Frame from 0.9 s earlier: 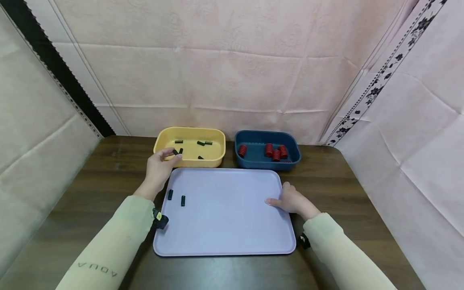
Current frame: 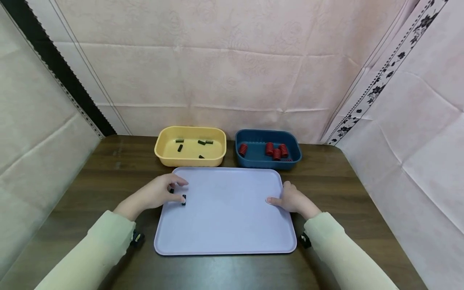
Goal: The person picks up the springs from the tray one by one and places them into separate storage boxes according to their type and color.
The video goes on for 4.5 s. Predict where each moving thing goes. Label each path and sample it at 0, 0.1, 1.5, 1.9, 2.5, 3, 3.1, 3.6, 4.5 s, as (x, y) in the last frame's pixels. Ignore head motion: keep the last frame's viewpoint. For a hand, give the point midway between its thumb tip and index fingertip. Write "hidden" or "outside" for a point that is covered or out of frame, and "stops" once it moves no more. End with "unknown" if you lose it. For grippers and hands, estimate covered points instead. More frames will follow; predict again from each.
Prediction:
small dark green spring: (184, 200) (184, 200) (186, 183) (184, 169) (177, 150) (186, 157) (186, 157) hidden hidden
left hand: (185, 190) (185, 197) (185, 186) (183, 172) (175, 152) (174, 149) (175, 151) (178, 175) (172, 193)

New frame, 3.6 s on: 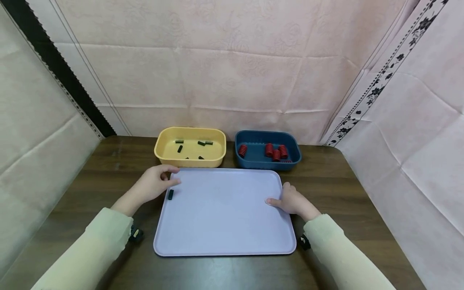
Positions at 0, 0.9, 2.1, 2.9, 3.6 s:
small dark green spring: (170, 195) (170, 193) (176, 166) (177, 154) (189, 153)
left hand: (178, 176) (171, 194) (178, 167) (177, 154) unknown

